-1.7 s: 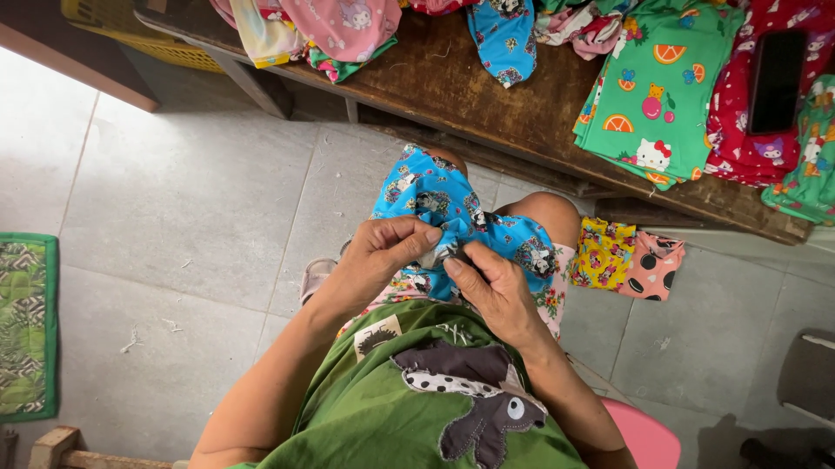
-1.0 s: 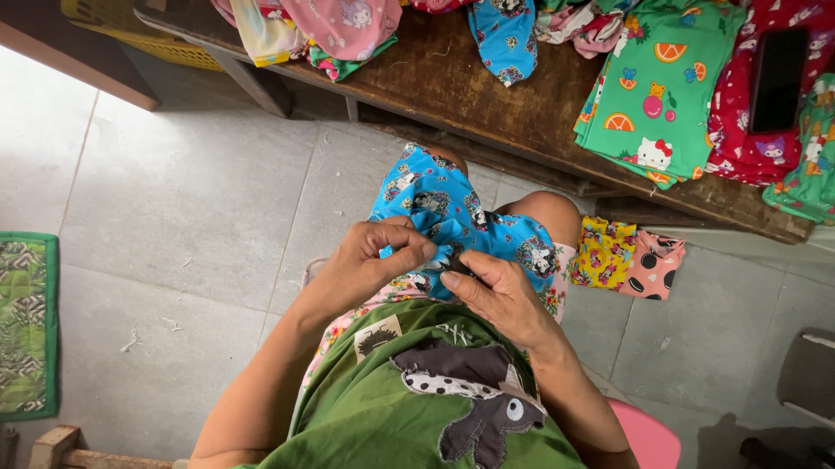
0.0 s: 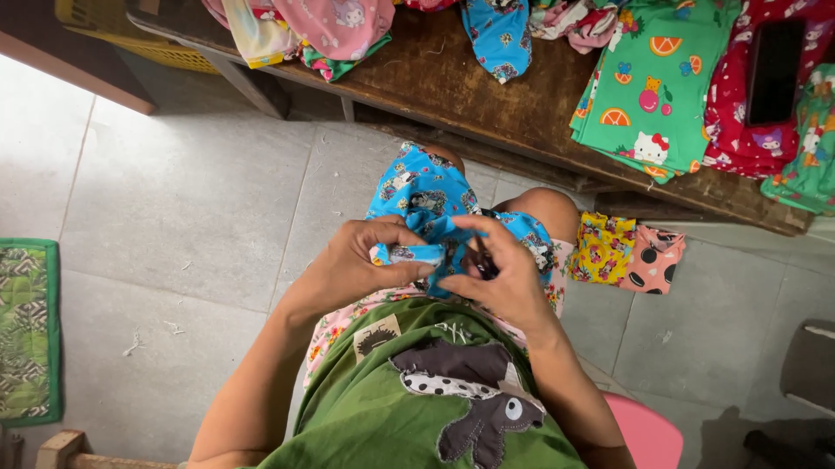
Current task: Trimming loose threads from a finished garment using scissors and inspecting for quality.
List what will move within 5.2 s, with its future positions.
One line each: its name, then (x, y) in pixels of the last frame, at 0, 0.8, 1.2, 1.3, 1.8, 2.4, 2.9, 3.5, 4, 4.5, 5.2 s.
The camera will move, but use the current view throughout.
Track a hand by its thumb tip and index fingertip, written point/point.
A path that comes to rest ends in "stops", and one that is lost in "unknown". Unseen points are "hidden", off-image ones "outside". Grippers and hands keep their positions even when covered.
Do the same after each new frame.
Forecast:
blue printed garment: (441, 211) (427, 216) (480, 215) (476, 217) (464, 216) (447, 211) (444, 209) (443, 209) (446, 208) (456, 209) (444, 211)
dark thread snips: (483, 262) (568, 251) (661, 255) (629, 260) (540, 254) (526, 269) (543, 254) (522, 254) (493, 288) (470, 278) (510, 268)
left hand: (428, 269)/(433, 257) (302, 151)/(315, 152) (348, 161)/(355, 144) (381, 184)/(370, 165) (455, 275)/(457, 248) (441, 255)/(445, 241) (450, 269)/(454, 248) (454, 268)/(455, 259) (449, 256)/(448, 247) (448, 258)/(447, 249) (386, 213)/(383, 212)
right hand: (443, 281)/(453, 247) (550, 247)/(559, 252) (644, 245)/(656, 246) (598, 249)/(608, 247) (509, 262)/(517, 258) (477, 287)/(496, 252) (506, 261)/(504, 258) (488, 253)/(496, 251) (470, 292)/(473, 272) (456, 287)/(466, 276) (473, 268)/(487, 253)

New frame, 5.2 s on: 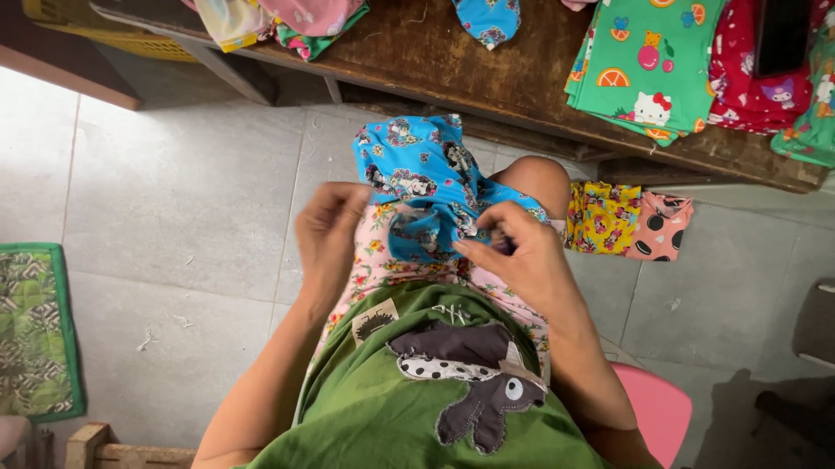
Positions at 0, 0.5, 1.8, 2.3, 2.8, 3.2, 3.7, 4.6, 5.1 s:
blue printed garment: (431, 186) (420, 182) (421, 186) (431, 190) (431, 154) (573, 166) (605, 261) (481, 202) (477, 199)
dark thread snips: (502, 242) (456, 222) (492, 231) (568, 231) (579, 233) outside outside (606, 244) (545, 239)
left hand: (368, 192)/(366, 191) (399, 234)/(402, 214) (423, 224)/(435, 206) (369, 198)/(377, 165) (383, 141)/(375, 69) (386, 64)/outside (398, 161)/(420, 118) (498, 229)/(507, 232) (475, 225)/(459, 217)
right hand: (463, 244)/(478, 228) (428, 223)/(426, 216) (449, 241)/(464, 215) (532, 238)/(557, 237) (560, 228)/(561, 222) outside (813, 337)/outside (556, 249)/(554, 237) (534, 250)/(520, 227)

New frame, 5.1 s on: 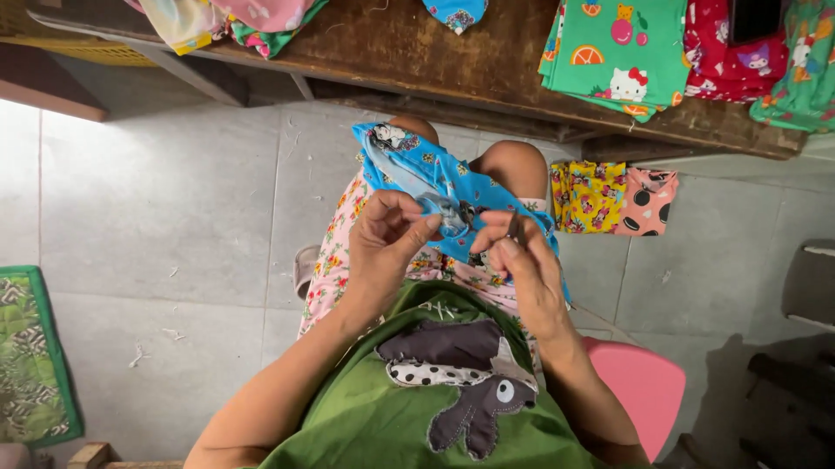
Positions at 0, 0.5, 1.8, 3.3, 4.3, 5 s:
dark thread snips: (513, 229) (487, 246) (480, 246) (499, 235) (461, 247) (502, 248)
left hand: (440, 220)/(424, 213) (448, 235)/(437, 212) (457, 244)/(451, 225) (438, 251)/(428, 220) (438, 246)/(431, 216) (426, 248)/(430, 237)
right hand: (503, 242)/(488, 218) (489, 254)/(465, 238) (465, 250)/(468, 266) (465, 229)/(467, 225) (453, 264)/(454, 275) (455, 252)/(469, 248)

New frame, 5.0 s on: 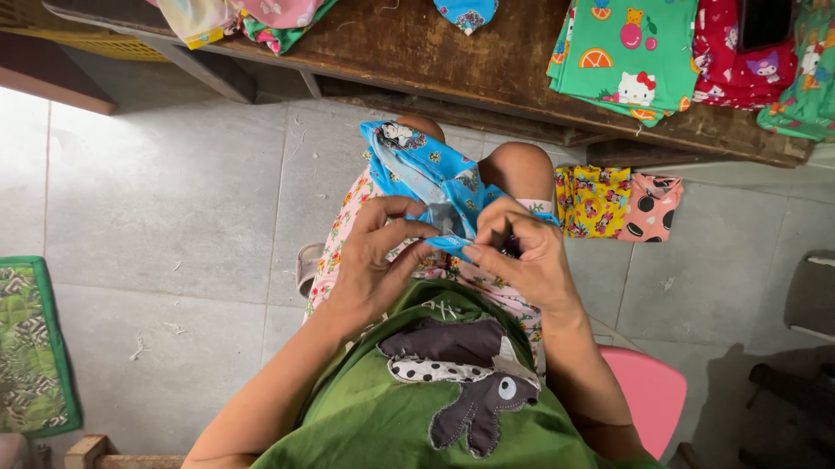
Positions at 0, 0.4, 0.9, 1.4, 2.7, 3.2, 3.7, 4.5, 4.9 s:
dark thread snips: (510, 244) (541, 202) (511, 242) (507, 248) (502, 244) (475, 247) stops
left hand: (434, 242)/(439, 230) (436, 238)/(448, 242) (437, 239)/(449, 236) (444, 242)/(448, 236) (447, 249)/(449, 238) (451, 237)/(449, 225) stops
right hand: (463, 247)/(477, 243) (504, 202)/(516, 214) (462, 246)/(468, 227) (465, 245)/(473, 246) (467, 252)/(470, 249) (465, 261)/(466, 264) (466, 258)/(468, 274) (460, 267)/(466, 280) (468, 259)/(468, 280)

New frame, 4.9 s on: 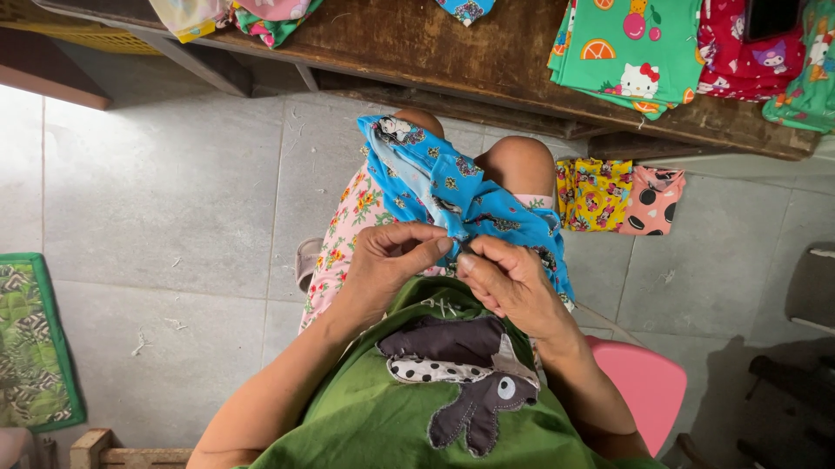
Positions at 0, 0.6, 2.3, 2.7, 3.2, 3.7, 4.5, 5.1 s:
blue printed garment: (450, 193) (442, 191) (675, 228) (442, 189) (442, 174) (438, 168) (428, 170) (432, 182)
dark thread snips: (468, 250) (517, 231) hidden (605, 246) (407, 194) (426, 194) (403, 222) (428, 248)
left hand: (450, 243)/(451, 234) (449, 255)/(450, 243) (418, 178)/(397, 174) (345, 267)/(353, 268) (365, 214)/(363, 205) (401, 232)/(392, 216) (388, 249)/(391, 236) (351, 255)/(356, 258)
right hand: (465, 259)/(466, 280) (480, 231)/(482, 237) unknown

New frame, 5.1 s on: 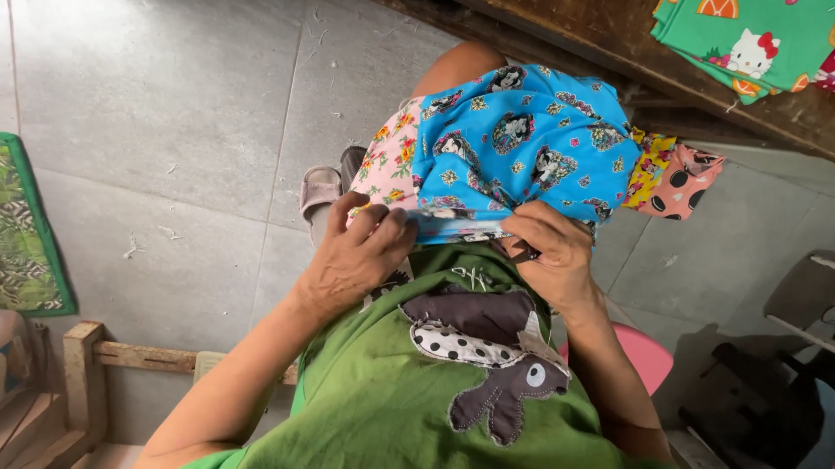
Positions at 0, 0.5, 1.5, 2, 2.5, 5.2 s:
blue printed garment: (515, 154) (540, 148) (615, 308) (599, 157) (717, 165) outside
dark thread snips: (524, 253) (684, 234) (708, 2) stops
left hand: (404, 225)/(408, 231) (411, 210)/(404, 200) (520, 276)/(514, 267) (491, 148)/(487, 135) (548, 23)/(520, 29) (145, 208)/(159, 167)
right hand: (509, 222)/(499, 227) (655, 217)/(646, 228) (704, 277)/(737, 279) (662, 252)/(655, 254) outside (471, 190)/(478, 205)

